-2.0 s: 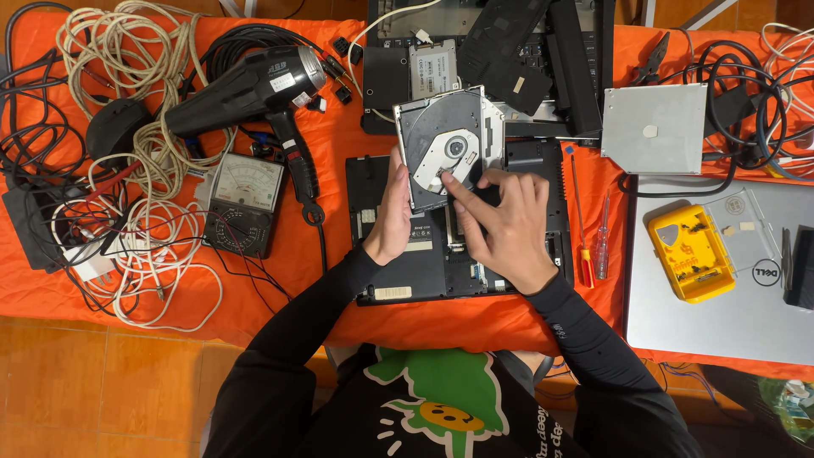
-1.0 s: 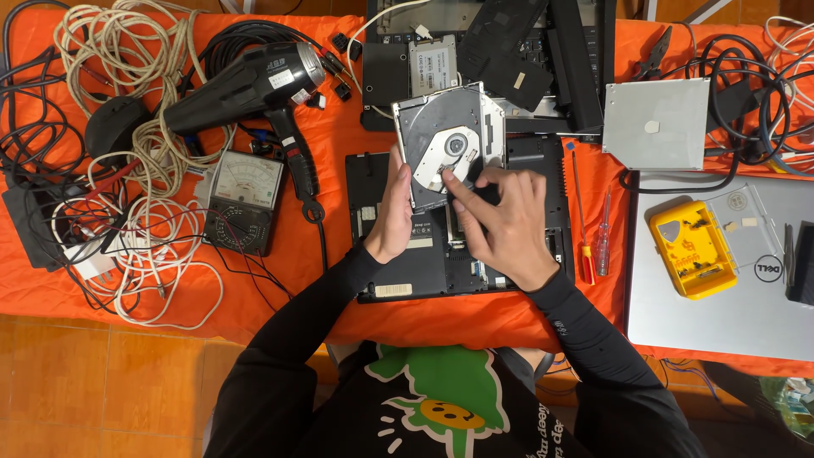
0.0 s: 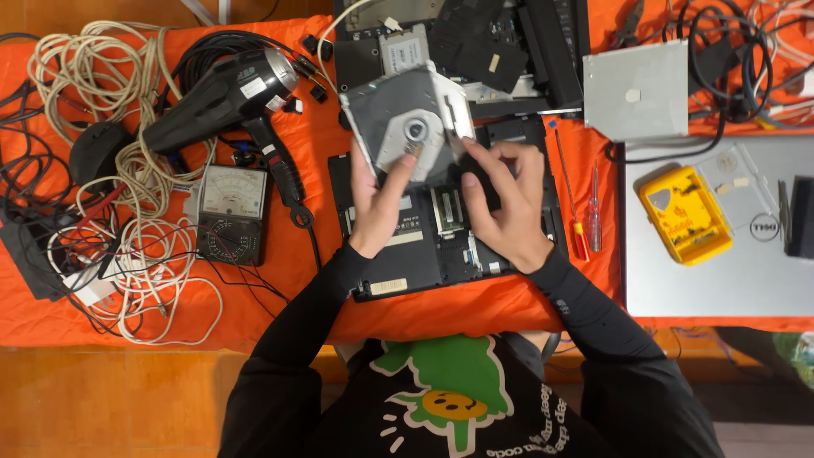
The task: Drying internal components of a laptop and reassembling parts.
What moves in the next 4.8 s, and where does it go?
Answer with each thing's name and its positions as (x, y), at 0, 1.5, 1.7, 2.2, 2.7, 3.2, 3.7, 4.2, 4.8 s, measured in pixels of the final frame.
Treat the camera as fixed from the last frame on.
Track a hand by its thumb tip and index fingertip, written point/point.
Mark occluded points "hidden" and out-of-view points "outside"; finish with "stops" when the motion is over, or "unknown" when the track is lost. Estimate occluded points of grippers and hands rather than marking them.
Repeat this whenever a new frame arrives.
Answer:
open optical disc drive: (410, 127) (375, 101) (404, 94) (474, 15) (492, 43) (484, 52) stops
silver metal drive cover: (636, 93) (636, 93) (636, 93) (636, 93) (636, 93) (650, 84) (519, 94) (414, 133) (378, 171)
left hand: (412, 164)/(393, 120) (355, 129)/(337, 92) (383, 123)/(373, 83) (455, 13)/outside (462, 41)/(439, 12) (436, 117)/(434, 90) (411, 177)/(411, 128) (369, 150)/(390, 129) (314, 200)/(356, 110)
right hand: (472, 176)/(471, 143) (403, 369)/(380, 352) (428, 362)/(400, 340) (640, 416)/(580, 431) (679, 135)/(694, 116) (686, 110)/(702, 120) (571, 130)/(579, 121) (464, 162)/(456, 139) (442, 192)/(435, 145)

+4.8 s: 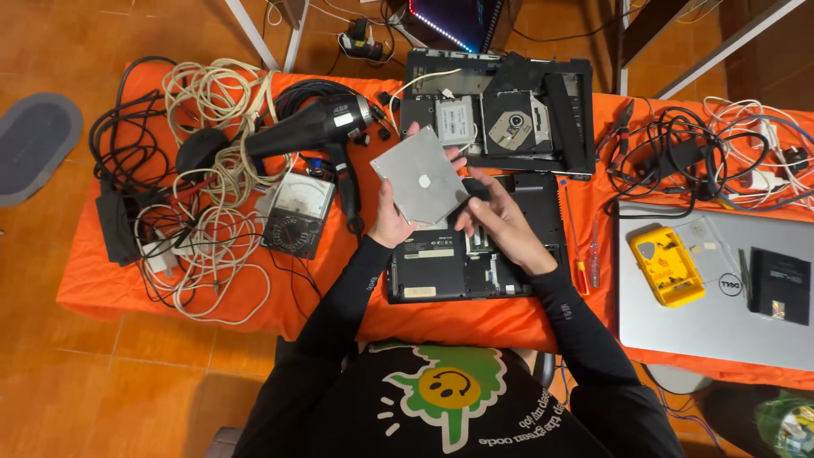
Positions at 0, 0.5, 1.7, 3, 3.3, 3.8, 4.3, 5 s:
silver metal drive cover: (421, 178) (248, 213) (333, 146) (383, 163) (374, 157) (350, 145) (344, 135) (370, 140)
black hair dryer: (315, 126) (315, 126) (477, 144) (521, 149) (512, 148) (501, 152) (474, 173) (493, 178)
left hand: (379, 178)/(416, 124) (296, 210)/(278, 192) (269, 151)/(319, 95) (348, 168)/(394, 148) (336, 170)/(370, 147) (295, 139)/(360, 103) (277, 152)/(350, 93) (346, 177)/(373, 98)
right hand: (472, 201)/(469, 168) (365, 173)/(374, 147) (472, 205)/(473, 186) (490, 196)/(505, 183) (486, 196)/(501, 186) (478, 201)/(493, 186) (463, 219)/(473, 206) (469, 222)/(470, 225)

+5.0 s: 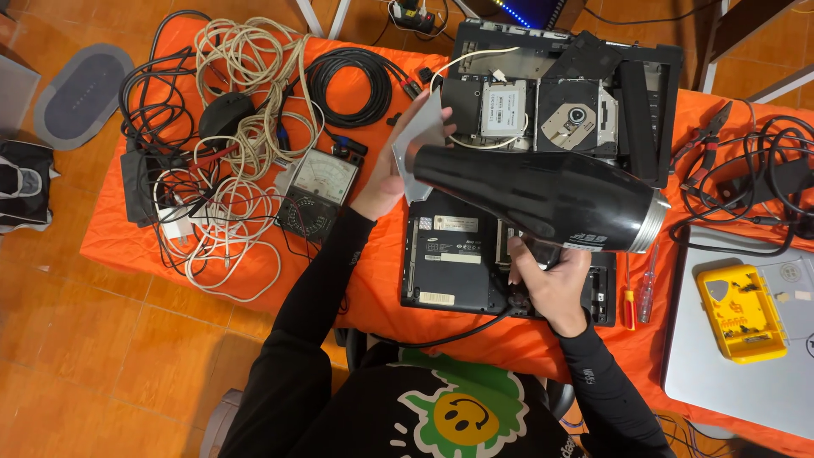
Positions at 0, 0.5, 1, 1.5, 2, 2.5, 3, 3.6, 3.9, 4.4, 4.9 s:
silver metal drive cover: (417, 140) (421, 154) (423, 156) (425, 172) (426, 174) (417, 155) (387, 136) (403, 148) (412, 150) (408, 127) (386, 132)
black hair dryer: (549, 197) (547, 193) (582, 174) (584, 175) (568, 186) (551, 200) (523, 199) (546, 188) (561, 184) (585, 187) (573, 186)
left hand: (388, 181)/(426, 94) (401, 193)/(430, 104) (373, 173)/(423, 142) (425, 177)/(447, 115) (391, 196)/(449, 132) (390, 193)/(442, 115) (333, 161)/(391, 111) (340, 164)/(422, 104) (361, 159)/(415, 139) (446, 159)/(373, 89) (364, 117)/(396, 87)
right hand: (514, 243)/(515, 246) (516, 239)/(515, 242) (538, 222)/(552, 219) (539, 221)/(556, 212) (530, 232)/(536, 235) (514, 245)/(514, 246) (503, 247)/(509, 244) (514, 236)/(523, 232) (523, 231)/(532, 227) (537, 232)/(549, 223) (532, 231)/(545, 221)

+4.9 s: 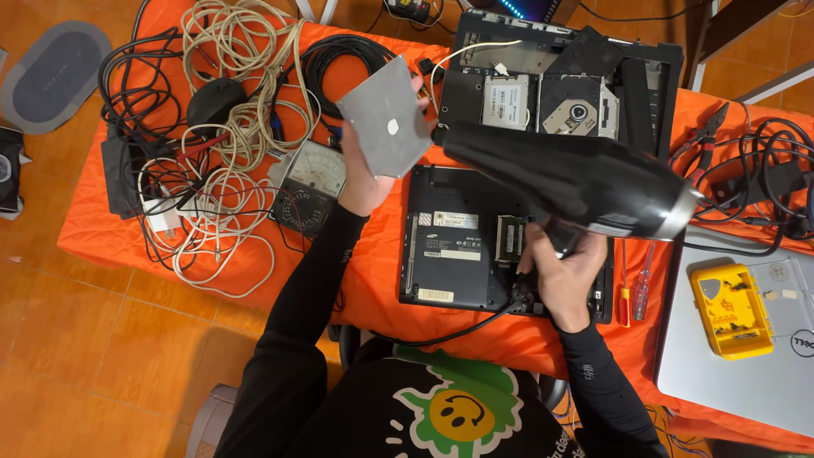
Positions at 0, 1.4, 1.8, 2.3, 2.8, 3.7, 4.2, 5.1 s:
silver metal drive cover: (387, 122) (395, 131) (380, 118) (385, 126) (385, 127) (387, 132) (385, 129) (395, 137)
black hair dryer: (577, 181) (562, 185) stops
left hand: (364, 105)/(397, 75) (327, 116)/(419, 85) (328, 132)/(383, 74) (323, 146)/(381, 66) (321, 147)/(385, 72) (328, 144)/(379, 66) (323, 141)/(394, 74) (339, 134)/(398, 72)
right hand: (535, 226)/(548, 215) (522, 233)/(529, 229) (525, 231)/(536, 223) (522, 228)/(537, 213) (525, 227)/(540, 212) (528, 229)/(539, 222) (533, 226)/(539, 223) (527, 230)/(531, 230)

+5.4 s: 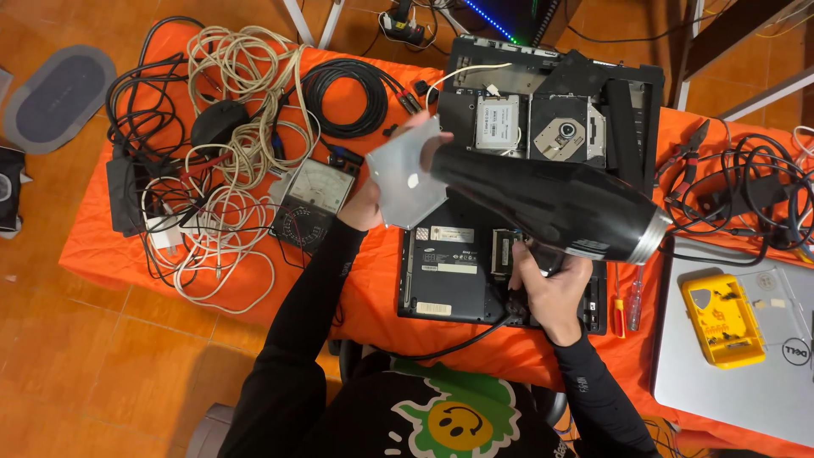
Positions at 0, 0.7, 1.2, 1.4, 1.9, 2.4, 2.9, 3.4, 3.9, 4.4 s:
silver metal drive cover: (408, 176) (419, 177) (416, 173) (413, 170) (397, 148) (349, 133) (259, 169) (315, 171) (419, 179) (562, 129)
black hair dryer: (558, 202) (571, 190) (569, 186) (565, 190) (537, 198) (530, 199) (416, 107) (365, 116) (343, 130) (343, 130)
left hand: (369, 183)/(424, 115) (395, 190)/(443, 122) (388, 189)/(432, 123) (382, 182)/(422, 123) (362, 161)/(397, 110) (294, 137)/(318, 80) (295, 179)/(299, 155) (268, 219)/(266, 134) (353, 192)/(390, 126) (399, 169)/(396, 166)
right hand: (519, 245)/(526, 245) (529, 238)/(530, 242) (531, 235)/(541, 237) (528, 236)/(538, 234) (512, 245)/(518, 243) (507, 246)/(513, 243) (418, 163)/(429, 151) (368, 150)/(366, 150) (476, 190)/(456, 197) (593, 155)/(581, 149)

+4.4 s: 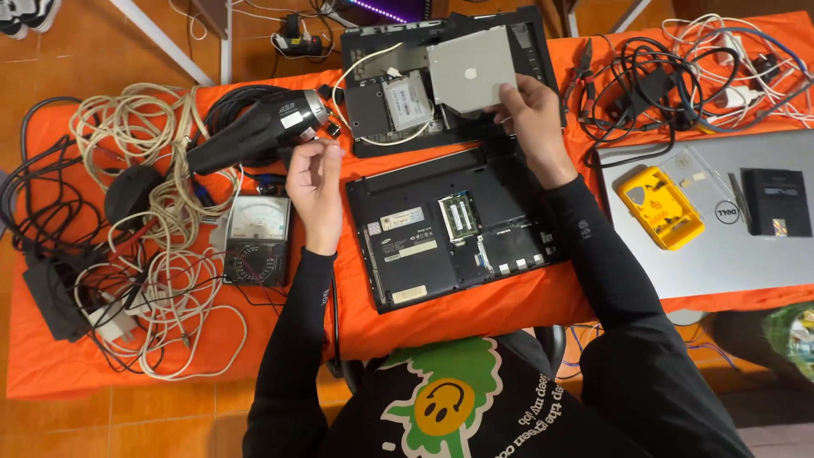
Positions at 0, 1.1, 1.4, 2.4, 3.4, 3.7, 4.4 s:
silver metal drive cover: (472, 71) hidden hidden (437, 100) stops
left hand: (333, 153)/(330, 152) (417, 207)/(410, 177) (406, 197)/(406, 176) (393, 180)/(399, 174) (352, 248)/(327, 196) (353, 248)/(328, 204) (356, 247)/(330, 203)
right hand: (506, 85)/(495, 83) (520, 161)/(512, 151) (522, 166)/(514, 163) (512, 146)/(502, 136) (379, 227)/(375, 200) (359, 233)/(365, 203) (351, 230)/(369, 210)

